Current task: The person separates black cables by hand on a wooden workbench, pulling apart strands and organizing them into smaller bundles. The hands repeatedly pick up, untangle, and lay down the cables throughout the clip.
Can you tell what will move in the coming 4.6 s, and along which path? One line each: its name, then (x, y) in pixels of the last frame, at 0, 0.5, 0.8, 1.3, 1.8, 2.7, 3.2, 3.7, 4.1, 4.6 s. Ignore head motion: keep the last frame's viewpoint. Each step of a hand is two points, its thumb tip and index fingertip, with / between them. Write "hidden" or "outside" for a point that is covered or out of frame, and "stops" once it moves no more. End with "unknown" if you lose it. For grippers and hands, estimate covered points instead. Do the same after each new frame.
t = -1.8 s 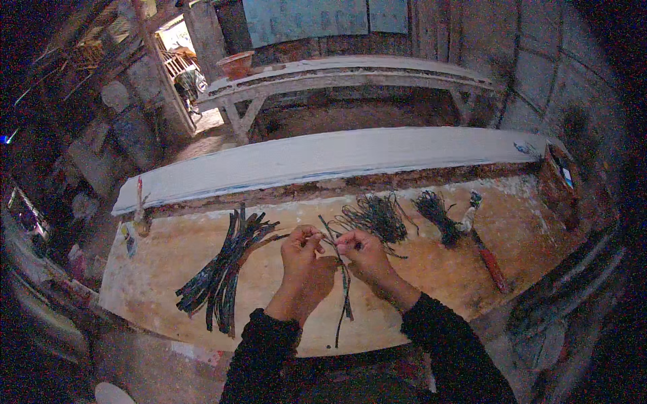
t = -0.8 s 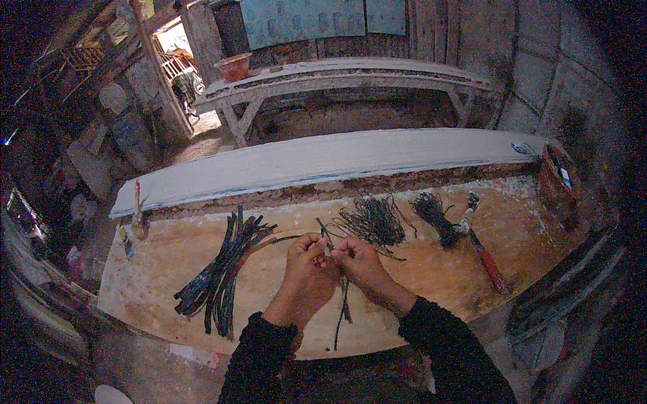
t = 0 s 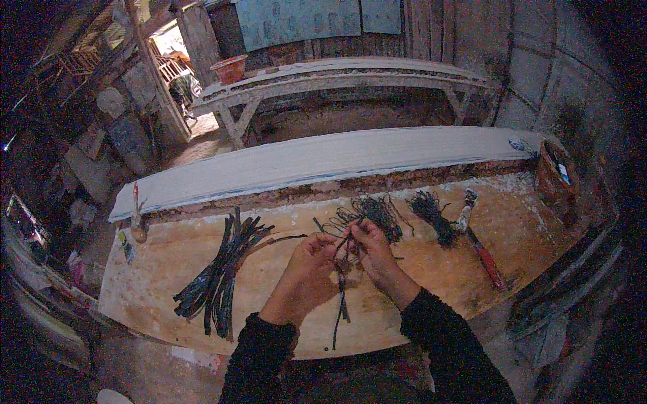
black cable split into thin strands: (344, 239) (337, 239) (339, 236) (333, 233) (355, 248) (327, 252) (352, 252) (322, 237) (323, 250) (349, 250)
left hand: (332, 244)/(335, 240) (338, 245)/(337, 236) (323, 243)/(322, 237) (316, 240)/(313, 243) (347, 275)/(342, 275) (318, 239)/(316, 240) (337, 260)/(336, 262) (306, 233)/(300, 236) (313, 237)/(308, 239) (341, 273)/(336, 271)
right hand: (353, 227)/(351, 227) (340, 241)/(340, 233) (352, 228)/(350, 221) (351, 236)/(349, 230) (358, 227)/(355, 220) (337, 272)/(336, 268) (354, 231)/(358, 227) (344, 239)/(347, 236) (333, 272)/(336, 266) (353, 225)/(353, 219)

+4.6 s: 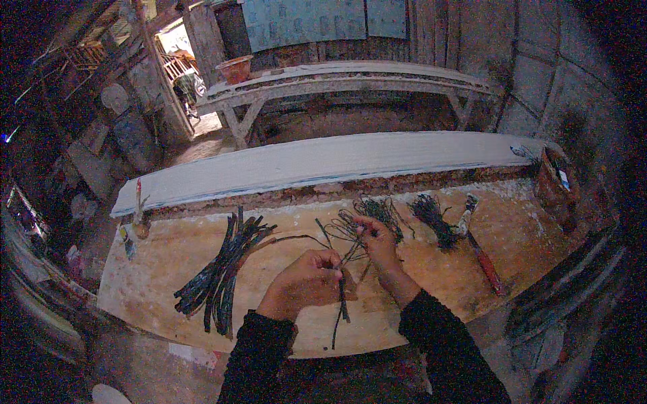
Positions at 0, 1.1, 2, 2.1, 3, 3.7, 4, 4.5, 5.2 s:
black cable split into thin strands: (351, 251) (339, 244) (327, 254) (328, 253) (328, 238) (328, 249) (365, 253) (323, 235) (329, 246)
left hand: (343, 274)/(337, 272) (330, 256)/(327, 256) (316, 240)/(314, 241) (318, 241)/(316, 242) (310, 235)/(305, 239) (320, 241)/(318, 241) (361, 275)/(359, 276) (305, 236)/(301, 238) (323, 242)/(323, 244)
right hand: (355, 227)/(355, 221) (344, 244)/(347, 241) (334, 274)/(336, 270) (335, 271)/(337, 266) (341, 245)/(343, 237) (336, 258)/(338, 255) (358, 227)/(360, 223) (342, 244)/(341, 237) (335, 250)/(338, 249)

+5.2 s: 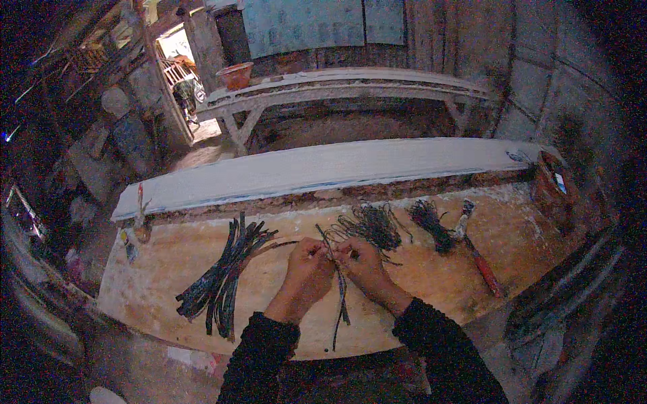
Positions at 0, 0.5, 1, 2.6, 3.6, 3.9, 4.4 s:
black cable split into thin strands: (332, 251) (360, 254) (305, 255) (310, 251) (369, 245) hidden hidden
flat black cable strip: (292, 242) (292, 242) (292, 242) (292, 242) (308, 245) (330, 241) (312, 234)
left hand: (326, 248)/(326, 250) (355, 274)/(353, 270) (300, 236)/(295, 237) (287, 240)/(283, 234) (301, 249)/(300, 241) (314, 251)/(313, 246) (270, 224)/(270, 221)
right hand: (338, 256)/(341, 255) (364, 229)/(365, 222) (315, 282)/(316, 278) (324, 268)/(327, 268) (376, 241)/(377, 232) (348, 260)/(350, 239) (367, 243)/(366, 258)

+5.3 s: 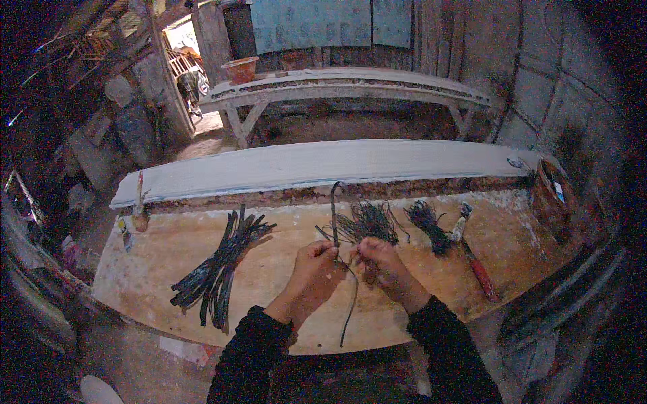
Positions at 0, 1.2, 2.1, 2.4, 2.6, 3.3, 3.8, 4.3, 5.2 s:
flat black cable strip: (334, 210) (330, 232) (312, 220) (318, 223) (313, 237) (317, 232) (332, 227) (340, 233) (345, 256)
left hand: (334, 247)/(334, 246) (345, 254)/(345, 252) (335, 243)/(335, 247) (341, 248)/(340, 252) (344, 251)/(344, 253) (346, 249)/(342, 250) (340, 255)/(333, 254) stops
right hand: (363, 242)/(359, 249) (350, 255)/(359, 263) (346, 260)/(344, 254) (346, 265)/(345, 256) (350, 258)/(353, 255) (350, 258)/(346, 258) (349, 255)/(348, 259) (351, 268)/(352, 258) (352, 264)/(350, 255)

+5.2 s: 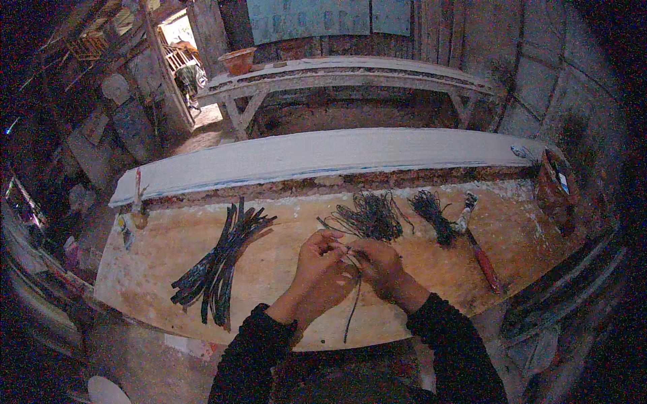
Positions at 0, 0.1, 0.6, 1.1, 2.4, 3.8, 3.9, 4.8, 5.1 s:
flat black cable strip: (346, 248) (347, 248) (352, 249) (349, 247) (352, 250) (346, 245) (349, 246) (353, 238) (345, 232)
left hand: (345, 249)/(342, 234) (345, 248)/(341, 234) (349, 256)/(340, 243) (346, 253)/(335, 238) (348, 250)/(350, 245) (338, 242)/(337, 240) (342, 244)/(341, 241) (339, 243)/(341, 242) (324, 235)/(323, 239)
right hand: (353, 257)/(350, 248) (353, 255)/(352, 247) (354, 245)/(357, 247) (353, 252)/(352, 247) (356, 252)/(348, 247) (350, 251)/(357, 246) (354, 248)/(361, 243) (369, 233)/(367, 228) (369, 233)/(363, 224)

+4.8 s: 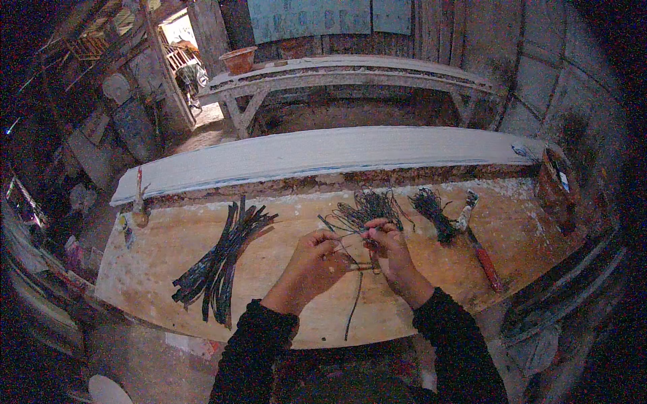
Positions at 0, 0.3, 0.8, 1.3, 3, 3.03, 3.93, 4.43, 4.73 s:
flat black cable strip: (353, 235) (345, 229) (362, 253) (338, 242) (344, 246) (345, 243) (325, 248) (361, 253) (351, 239)
left hand: (339, 240)/(341, 240) (324, 233)/(322, 237) (358, 275)/(354, 273) (318, 231)/(316, 230) (332, 242)/(331, 242) (338, 244)/(336, 245) (320, 232)/(314, 231) (355, 271)/(351, 268) (342, 259)/(337, 254)
right hand: (369, 230)/(367, 225) (369, 231)/(363, 221) (368, 231)/(370, 225) (355, 249)/(356, 245) (352, 254)/(354, 252) (354, 251)/(356, 248) (340, 271)/(338, 269) (363, 239)/(362, 234) (364, 234)/(365, 229)

